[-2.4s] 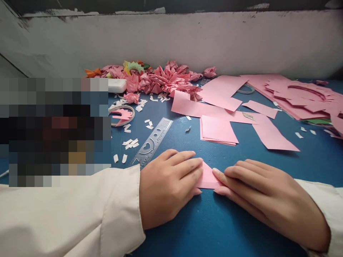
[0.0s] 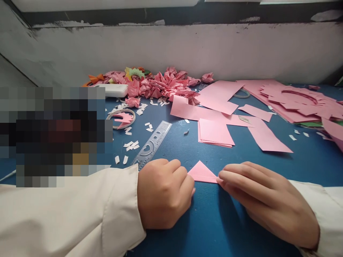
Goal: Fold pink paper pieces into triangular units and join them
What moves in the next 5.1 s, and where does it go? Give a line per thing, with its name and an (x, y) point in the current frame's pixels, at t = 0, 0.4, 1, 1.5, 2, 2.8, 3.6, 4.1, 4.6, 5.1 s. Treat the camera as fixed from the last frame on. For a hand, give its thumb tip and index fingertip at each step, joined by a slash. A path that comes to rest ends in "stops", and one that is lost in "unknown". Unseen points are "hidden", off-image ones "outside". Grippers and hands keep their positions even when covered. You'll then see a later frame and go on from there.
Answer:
folded pink paper triangle: (202, 173) (202, 172) (239, 207) (225, 211) (226, 213) (223, 222) (218, 198) (216, 211) (217, 210) (212, 207)
left hand: (189, 181)/(178, 195) (192, 185)/(187, 185) (219, 205)/(207, 221) (215, 215)/(219, 239) (221, 224)/(219, 235) (224, 208)/(224, 230) (211, 202)/(212, 222) (211, 211)/(204, 231) (210, 205)/(203, 227) (199, 201)/(194, 214)

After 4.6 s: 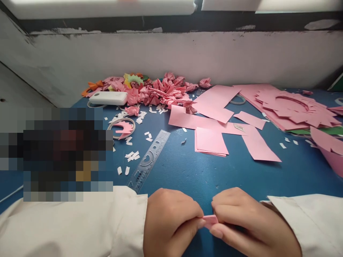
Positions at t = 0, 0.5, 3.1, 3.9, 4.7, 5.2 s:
folded pink paper triangle: (210, 221) (206, 217) (200, 201) stops
left hand: (204, 217)/(198, 235) (195, 213)/(190, 223) (43, 168)/(70, 155) (69, 158)/(67, 153) unknown
right hand: (215, 224)/(230, 242) (211, 215)/(221, 235) (207, 205)/(218, 221) stops

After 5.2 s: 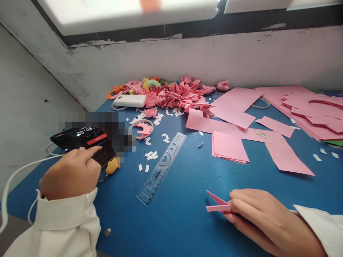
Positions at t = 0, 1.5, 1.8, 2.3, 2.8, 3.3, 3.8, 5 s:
folded pink paper triangle: (221, 205) (220, 201) (220, 202) (223, 208) (216, 197) (214, 189) (198, 161) (183, 140)
pink paper square: (230, 146) (230, 146) (230, 146) (230, 146) (230, 146) (230, 146) (230, 146) (227, 154)
left hand: (85, 157)/(92, 144) (125, 148)/(127, 147) (158, 158)/(163, 146) (224, 207)/(211, 214) (213, 192)/(205, 209) (205, 187)/(201, 200) (193, 162)/(193, 168) (154, 139)/(150, 132)
right hand: (228, 210)/(235, 225) (231, 204)/(228, 214) (231, 207)/(227, 215) (231, 205)/(221, 213) (220, 188)/(225, 207) (221, 189)/(233, 206) (220, 161)/(221, 143) (226, 155)/(220, 149)

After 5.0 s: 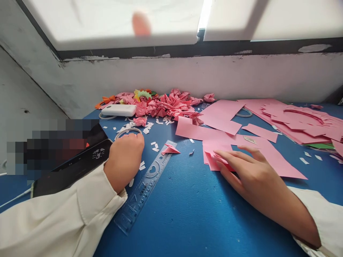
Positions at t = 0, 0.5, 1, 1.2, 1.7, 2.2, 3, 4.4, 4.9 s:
pink paper square: (220, 161) (217, 165) (210, 189) (208, 199) (201, 205) (200, 195) (194, 186) (196, 188) (198, 190)
left hand: (143, 149)/(140, 141) (168, 155)/(170, 146) (186, 177)/(193, 166) (188, 189)/(188, 188) (184, 205)/(176, 219) (196, 209)/(183, 226) (191, 196)/(195, 200) (183, 208)/(194, 200) (187, 209)/(192, 201)
right hand: (219, 162)/(213, 155) (220, 162)/(215, 159) (229, 201)/(213, 202) (226, 217)/(209, 219) (224, 225)/(206, 213) (226, 203)/(212, 210) (222, 202)/(203, 194) (223, 210)/(206, 199) (211, 228)/(201, 201)

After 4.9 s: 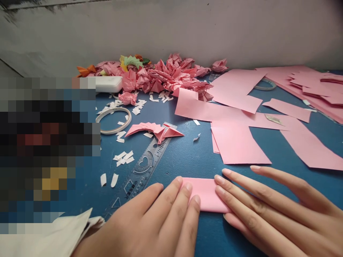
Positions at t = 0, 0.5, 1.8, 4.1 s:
pink paper square: (205, 195) (206, 195) (205, 196) (209, 205)
left hand: (190, 229)/(196, 208) (189, 216)/(194, 208) (213, 245)/(205, 206) (193, 206)/(186, 204)
right hand: (221, 240)/(208, 207) (242, 212)/(212, 194) (243, 216)/(214, 199) (235, 211)/(224, 197)

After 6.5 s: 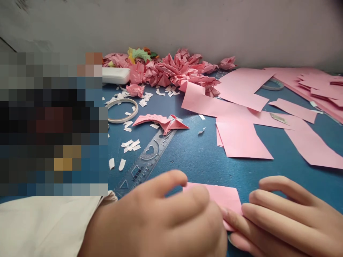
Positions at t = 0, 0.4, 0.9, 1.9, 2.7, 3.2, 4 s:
left hand: (219, 219)/(215, 227) (222, 229)/(218, 230) (213, 231)/(213, 220) (207, 224)/(211, 229) (204, 220)/(213, 221) (201, 229)/(208, 220) (210, 227)/(206, 230)

